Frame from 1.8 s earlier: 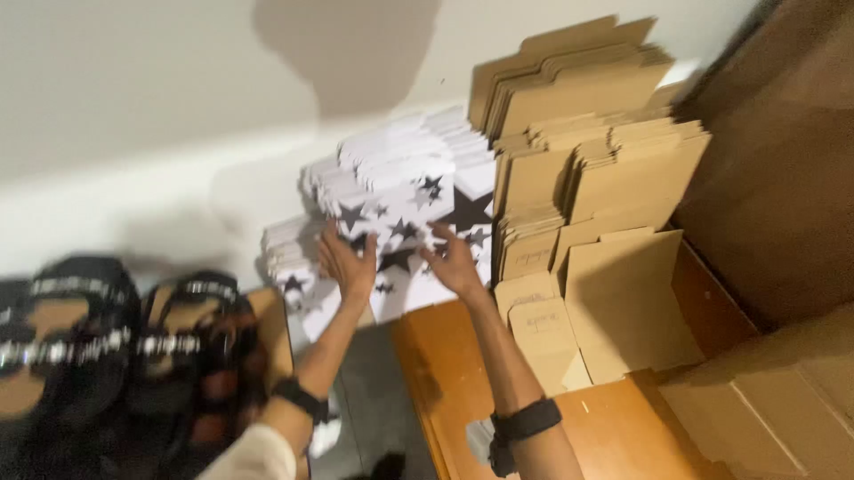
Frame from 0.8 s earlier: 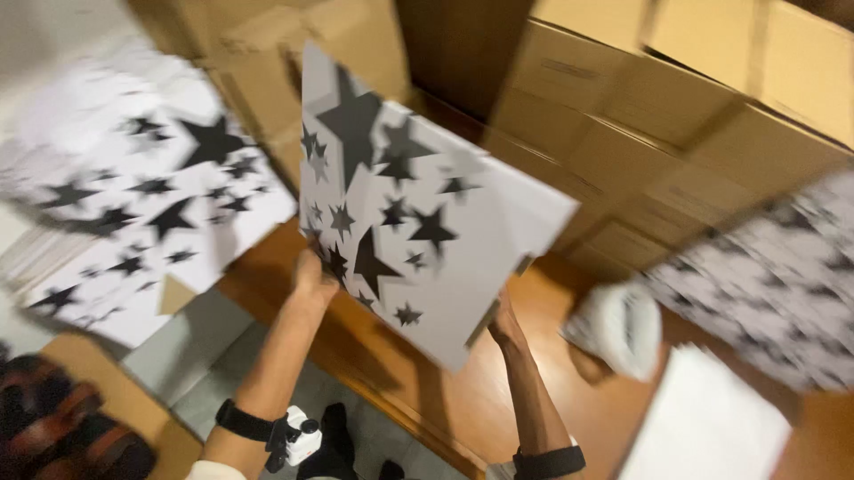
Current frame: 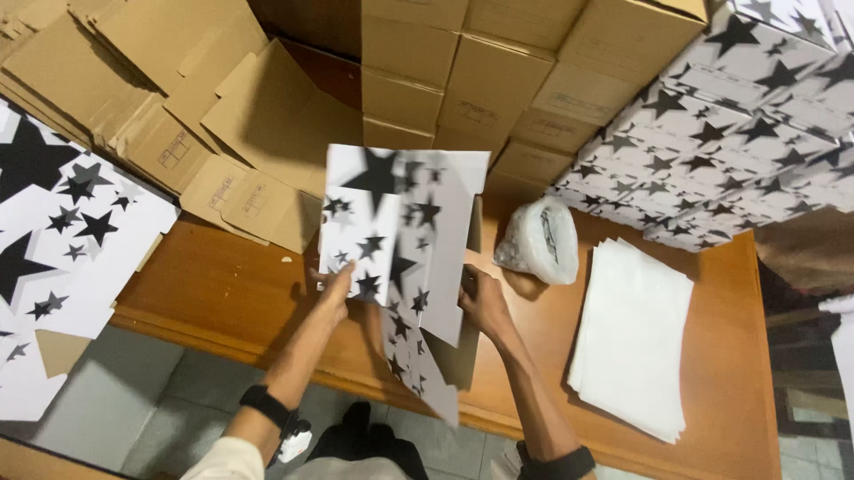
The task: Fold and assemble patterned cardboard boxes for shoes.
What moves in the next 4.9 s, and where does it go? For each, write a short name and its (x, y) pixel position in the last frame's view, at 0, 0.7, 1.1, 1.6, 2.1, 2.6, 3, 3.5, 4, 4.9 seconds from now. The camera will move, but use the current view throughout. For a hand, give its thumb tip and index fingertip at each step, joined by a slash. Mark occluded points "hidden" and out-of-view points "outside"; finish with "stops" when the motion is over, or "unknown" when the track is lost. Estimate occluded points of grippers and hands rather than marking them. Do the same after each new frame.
white shoe box with black stars: (404, 260) (425, 270) (417, 272) (407, 273) (394, 263) (399, 263) (389, 266) (385, 259) (383, 260) (394, 260)
left hand: (352, 263)/(362, 266) (407, 271)/(428, 233) (432, 293)/(430, 251) (407, 257)/(407, 233) (410, 240)/(418, 226) (392, 278)/(424, 251) (395, 291)/(419, 262) (407, 298)/(405, 249) (326, 266)/(335, 250) (349, 274)/(314, 244)
right hand: (455, 290)/(453, 268) (509, 275)/(522, 257) (459, 270)/(485, 245) (490, 264)/(493, 269) (462, 291)/(475, 248) (502, 278)/(500, 257) (469, 285)/(472, 248) (443, 295)/(461, 255) (443, 294)/(470, 255) (452, 305)/(470, 258)

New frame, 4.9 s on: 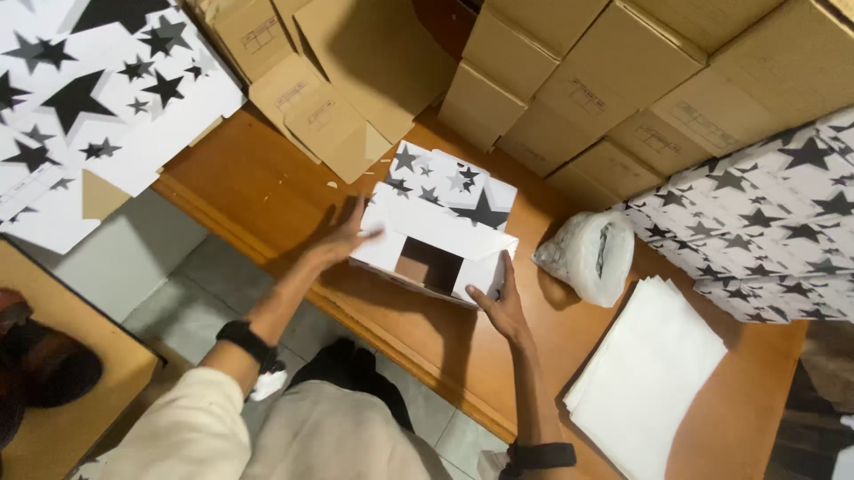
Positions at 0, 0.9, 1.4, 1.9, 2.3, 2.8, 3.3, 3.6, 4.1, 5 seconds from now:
white shoe box with black stars: (436, 233) (437, 225) (478, 226) (409, 210) (453, 241) (478, 244) stops
white tissue paper sheet: (646, 376) (646, 376) (646, 376) (646, 376) (646, 376) (646, 376) (639, 371) (634, 366) (620, 334) (455, 270)
left hand: (381, 232)/(354, 190) (367, 221)/(353, 205) (395, 242)/(385, 213) (301, 191)/(314, 197) (372, 221)/(367, 214) (426, 268)/(408, 216) (487, 322)/(491, 301) (472, 322)/(479, 303) (442, 288)/(450, 267) (426, 286)/(427, 275)
right hand: (473, 294)/(505, 253) (518, 269)/(507, 267) (528, 252)/(547, 232) (433, 284)/(459, 263) (490, 318)/(500, 305) (548, 412)/(582, 408) (584, 391)/(598, 403) (583, 386)/(585, 393) (607, 313)/(603, 309) (459, 295)/(467, 299)

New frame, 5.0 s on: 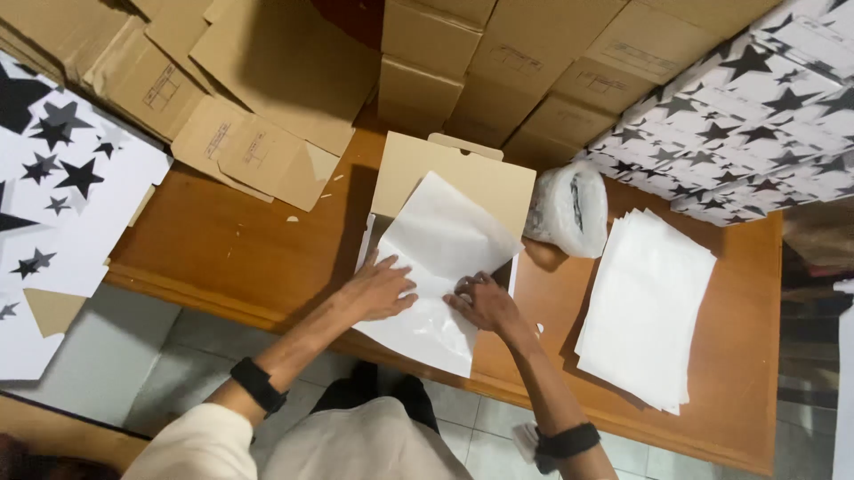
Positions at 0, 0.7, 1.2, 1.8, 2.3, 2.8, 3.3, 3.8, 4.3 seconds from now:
white shoe box with black stars: (447, 227) (447, 227) (447, 227) (447, 227) (447, 227) (447, 227) (447, 227) (447, 239) (436, 269)
white tissue paper sheet: (438, 273) (432, 297) (437, 278) (437, 278) (437, 278) (437, 278) (437, 278) (437, 278) hidden
small white sachet: hidden hidden hidden hidden hidden (577, 226) (479, 303) hidden hidden
left hand: (413, 300)/(411, 287) (442, 299)/(435, 272) (442, 314)/(441, 285) (409, 306)/(415, 302) (408, 317)/(410, 303) (404, 313)/(408, 303) (421, 309)/(416, 288) (389, 194)/(374, 177) (365, 234)/(368, 218)
right hand: (448, 297)/(459, 297) (585, 239)/(581, 226) (550, 234)/(550, 231) (554, 237)/(553, 237) (551, 244)/(551, 238) (566, 220)/(569, 226) (480, 304)/(490, 299) (527, 226)/(556, 204) (525, 286)/(515, 276)

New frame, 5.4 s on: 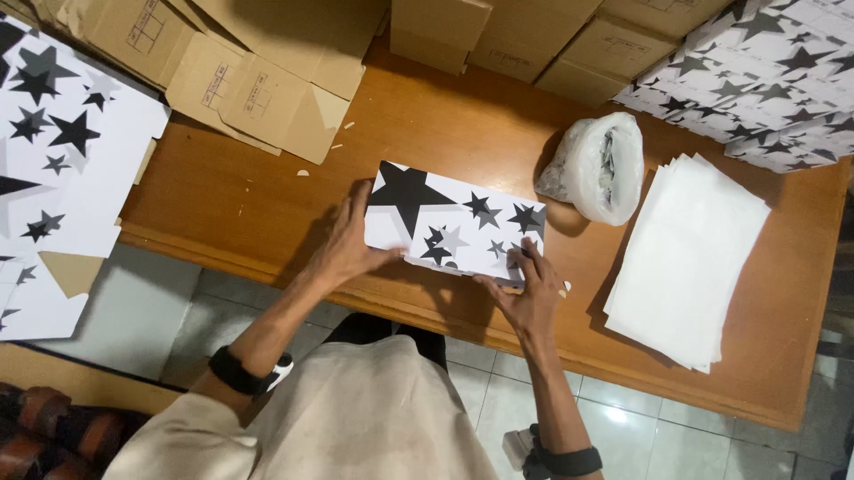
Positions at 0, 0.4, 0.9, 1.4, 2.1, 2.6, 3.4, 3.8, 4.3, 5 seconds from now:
white shoe box with black stars: (454, 224) (462, 218) (463, 218) (461, 220) (460, 220) (461, 215) (454, 209) (458, 210) (449, 198) (411, 199)
left hand: (405, 255)/(364, 184) (413, 260)/(385, 198) (421, 261)/(391, 199) (425, 265)/(389, 201) (417, 248)/(390, 200) (411, 263)/(425, 216) (432, 249)/(431, 216) (426, 239)/(428, 210) (425, 247)/(416, 202) (430, 268)/(402, 252)
right hand: (479, 286)/(509, 257) (477, 278)/(508, 258) (465, 283)/(484, 263) (457, 291)/(468, 278) (456, 297)/(468, 277) (458, 274)/(470, 270) (450, 270)/(448, 255) (448, 271)/(444, 253) (471, 254)/(493, 231) (467, 244)/(475, 237)

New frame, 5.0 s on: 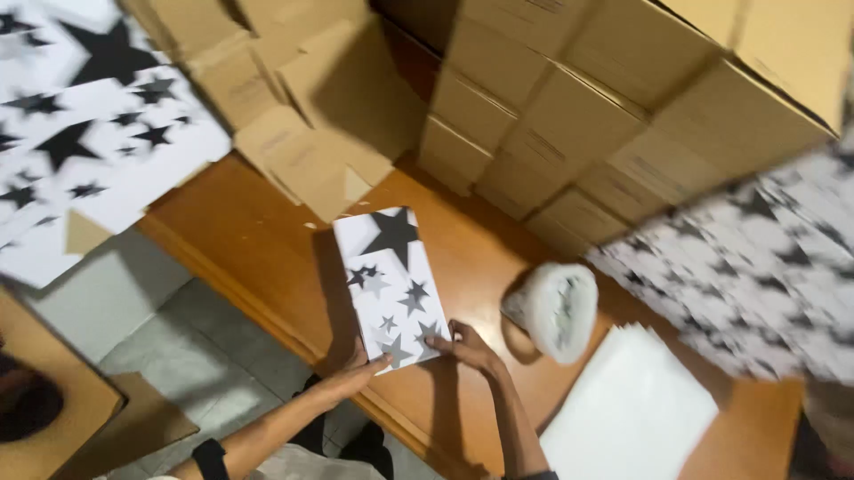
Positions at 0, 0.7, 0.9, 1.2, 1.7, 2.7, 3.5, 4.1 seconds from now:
white shoe box with black stars: (392, 287) (340, 170) (340, 173) (327, 162) (317, 105) (351, 99) (382, 78) (395, 103)
flat brown cardboard box blanks: (320, 123) (320, 123) (320, 123) (320, 123) (322, 93) (323, 71) (265, 23) (290, 55)
left hand: (390, 355)/(370, 333) (299, 241)/(302, 208) (278, 243)/(286, 205) (295, 240)/(299, 202) (301, 186)/(258, 175) (290, 156)/(254, 157) (220, 124)/(203, 123) (219, 168)/(194, 145)
right hand: (429, 342)/(439, 339) (359, 279)/(391, 256) (360, 293)/(389, 265) (354, 266)/(384, 241) (307, 208)/(348, 161) (344, 207)/(370, 175) (356, 159)/(364, 129) (270, 170)/(286, 150)

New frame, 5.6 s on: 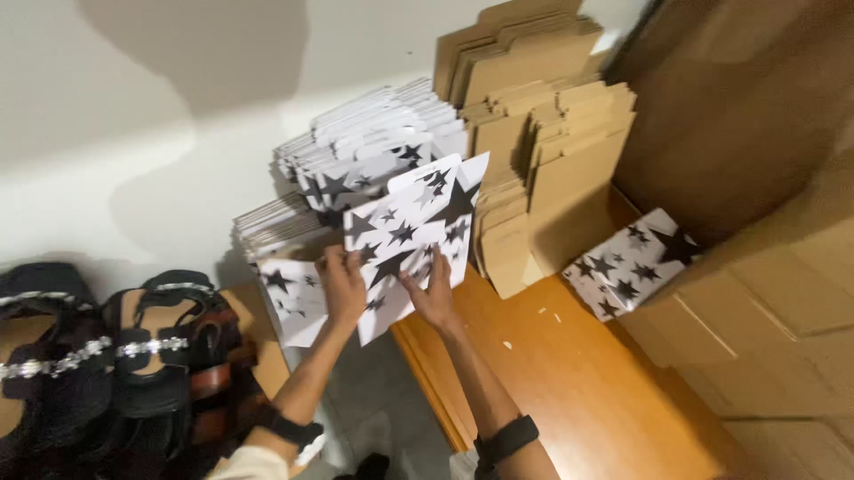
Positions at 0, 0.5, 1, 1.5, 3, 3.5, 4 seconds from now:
white shoe box with black stars: (394, 247) (539, 302) (621, 446) (611, 464) (581, 436) (602, 428) (600, 431)
left hand: (357, 247)/(347, 246) (450, 245)/(450, 247) (515, 377)/(521, 380) (554, 401)/(536, 358) (543, 448)/(563, 426) (574, 445)/(596, 406) (516, 364)/(511, 354)
right hand: (405, 275)/(436, 243) (628, 414)/(610, 393) outside outside outside outside outside

